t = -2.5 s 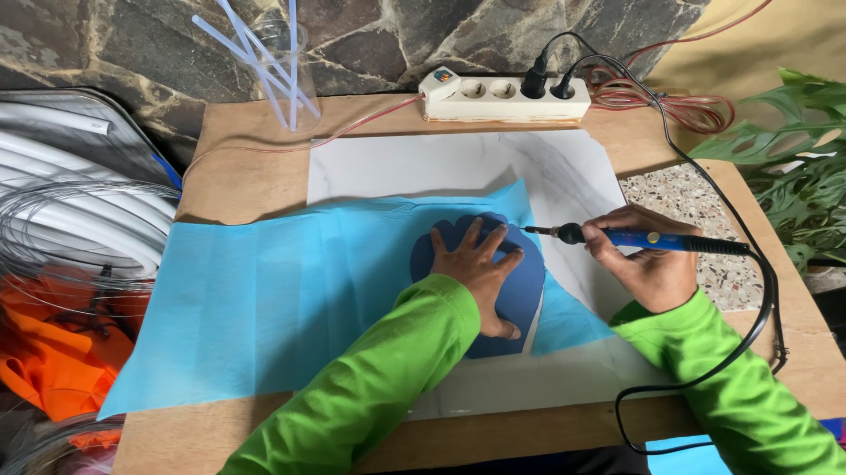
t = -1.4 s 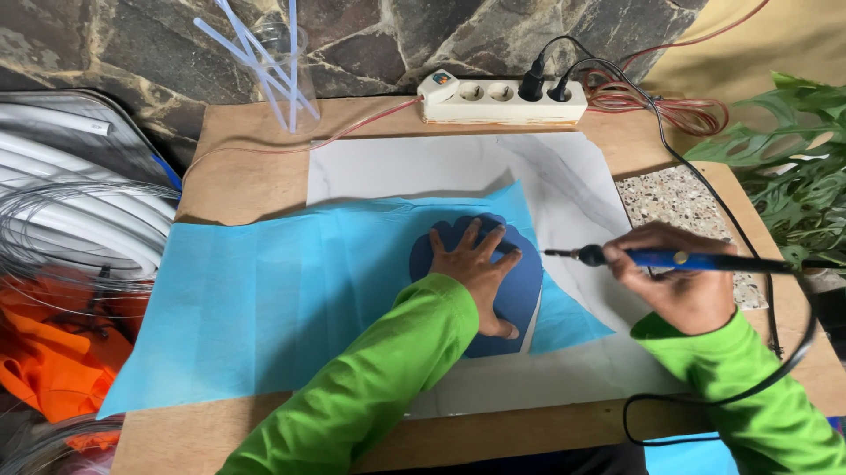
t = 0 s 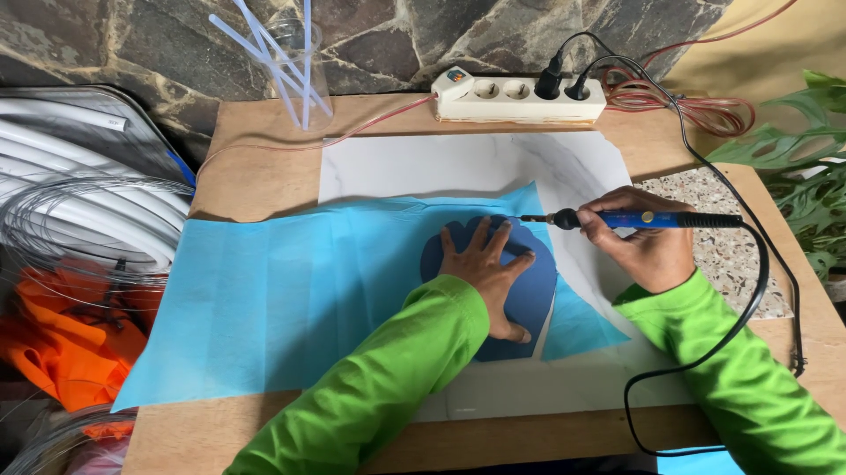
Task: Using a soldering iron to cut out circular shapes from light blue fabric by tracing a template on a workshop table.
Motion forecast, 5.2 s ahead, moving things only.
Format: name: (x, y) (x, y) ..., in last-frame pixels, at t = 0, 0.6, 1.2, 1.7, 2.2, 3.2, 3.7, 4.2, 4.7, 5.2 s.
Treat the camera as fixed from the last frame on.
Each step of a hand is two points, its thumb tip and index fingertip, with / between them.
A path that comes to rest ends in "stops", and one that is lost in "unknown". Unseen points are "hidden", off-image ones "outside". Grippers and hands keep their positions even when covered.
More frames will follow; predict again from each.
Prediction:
blue and black soldering iron: (632, 219) (623, 231) (624, 241) (613, 227) (605, 219) (594, 191) (590, 191) (602, 188) (615, 194) (598, 192)
right hand: (583, 213)/(585, 212) (575, 224)/(580, 223) (576, 233)/(581, 232) (566, 222)/(573, 219) (558, 211)/(563, 212) (547, 193)/(556, 189) (544, 193)/(552, 191) (558, 193)/(565, 191) (570, 195)/(577, 195) (552, 193)/(557, 193)

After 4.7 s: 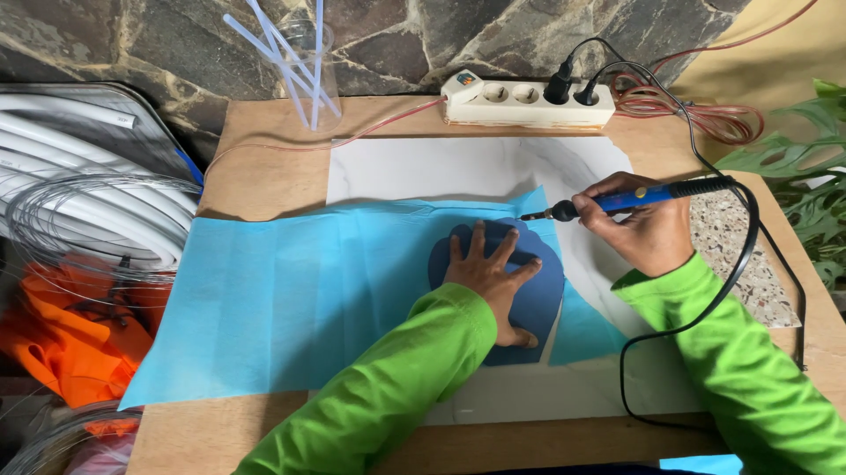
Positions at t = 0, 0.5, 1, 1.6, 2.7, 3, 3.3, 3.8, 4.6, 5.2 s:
blue and black soldering iron: (625, 199) (609, 197) (603, 198) (622, 202) (574, 191) (573, 191) (573, 185) (563, 170) (579, 172) (572, 177)
right hand: (580, 199)/(587, 199) (562, 198)/(567, 197) (559, 199)/(564, 199) (578, 201)/(583, 202) (528, 198)/(533, 195) (528, 197)/(533, 196) (529, 195)/(534, 192) (524, 184)/(530, 179) (542, 183)/(546, 179) (534, 184)/(538, 182)

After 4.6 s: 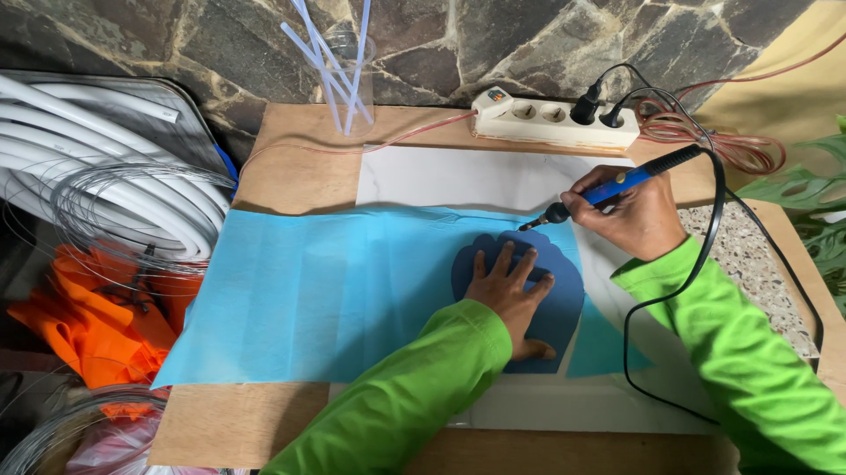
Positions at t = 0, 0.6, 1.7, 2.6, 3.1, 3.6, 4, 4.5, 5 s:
blue and black soldering iron: (608, 189) (602, 193) (584, 197) (565, 198) (558, 200) (549, 210) (548, 214) (549, 214) (555, 203)
right hand: (571, 197)/(575, 193) (564, 198)/(568, 195) (545, 204)/(552, 204) (532, 205)/(538, 206) (522, 202)/(526, 205) (514, 209)/(521, 212) (511, 214)/(517, 217) (511, 215)/(515, 218) (518, 205)/(524, 209)

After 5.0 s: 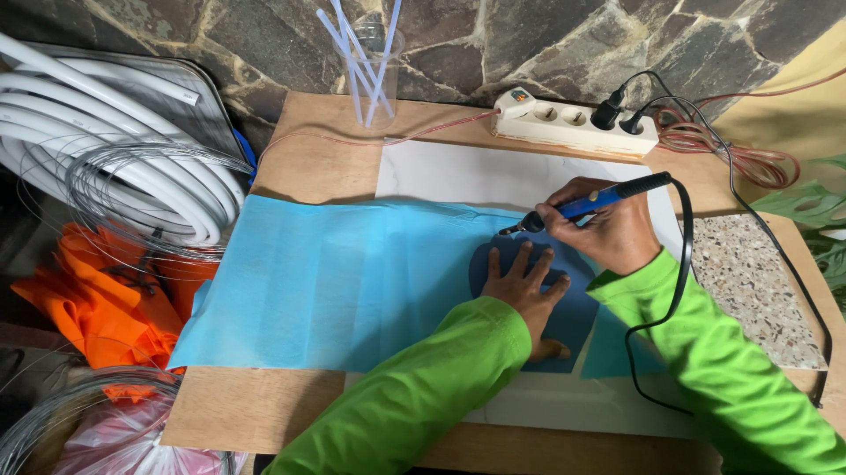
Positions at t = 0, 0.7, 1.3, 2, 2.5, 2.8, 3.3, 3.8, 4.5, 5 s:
blue and black soldering iron: (583, 205) (602, 207) (595, 206) (578, 210) (574, 210) (575, 211) (562, 237) (553, 239) (543, 256) (540, 264)
left hand: (567, 353)/(565, 282) (568, 355)/(566, 283) (567, 355)/(565, 283) (566, 355)/(565, 284) (567, 353)/(567, 283) (566, 353)/(556, 289) stops
right hand: (545, 204)/(551, 209) (563, 206)/(568, 212) (557, 205)/(565, 212) (539, 208)/(546, 215) (537, 212)/(547, 211) (544, 223)/(551, 218) (528, 235)/(534, 235) (517, 240)/(522, 240) (507, 251)/(511, 254) (501, 260)/(508, 265)

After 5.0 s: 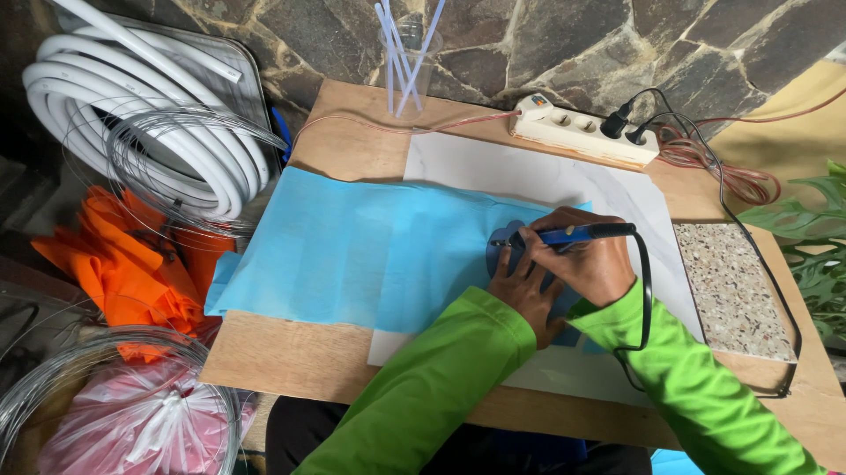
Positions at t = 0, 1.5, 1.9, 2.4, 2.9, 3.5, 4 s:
blue and black soldering iron: (562, 235) (567, 220) (560, 229) (557, 245) (557, 253) (615, 255) (838, 423)
left hand: (566, 323)/(565, 274) (567, 323)/(564, 273) (563, 325)/(565, 273) (563, 321)/(567, 271) (568, 322)/(565, 274) (567, 324)/(561, 276) (529, 309)/(554, 265)
right hand: (527, 230)/(533, 234) (537, 215)/(540, 220) (530, 224)/(534, 227) (516, 237)/(529, 240) (515, 243)/(527, 250) (565, 241)/(569, 245) (772, 375)/(770, 371)

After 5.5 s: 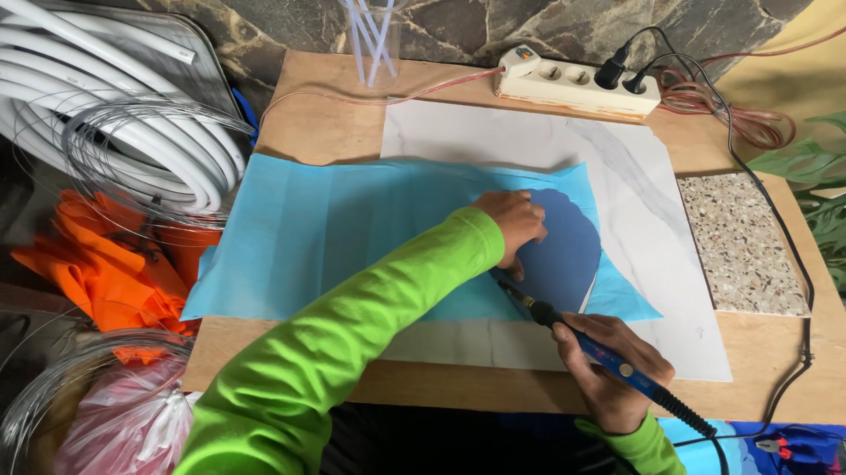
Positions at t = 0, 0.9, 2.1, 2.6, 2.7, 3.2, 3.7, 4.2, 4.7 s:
blue and black soldering iron: (605, 359) (615, 372) (645, 402) (654, 410) (655, 413) (665, 418) (672, 414) (611, 369) (603, 366)
left hand: (520, 283)/(534, 242) (518, 281)/(536, 242) (529, 298)/(526, 246) (528, 301)/(528, 246) (527, 301)/(527, 246) (527, 301)/(527, 246) (526, 291)/(528, 246) (523, 282)/(535, 242) (521, 281)/(532, 242)
right hand: (555, 325)/(563, 320) (565, 332)/(572, 329) (589, 355)/(599, 361) (599, 363)/(607, 369) (601, 365)/(607, 370) (610, 372)/(614, 377) (611, 363)/(628, 403) (558, 335)/(569, 331) (554, 329)/(562, 330)

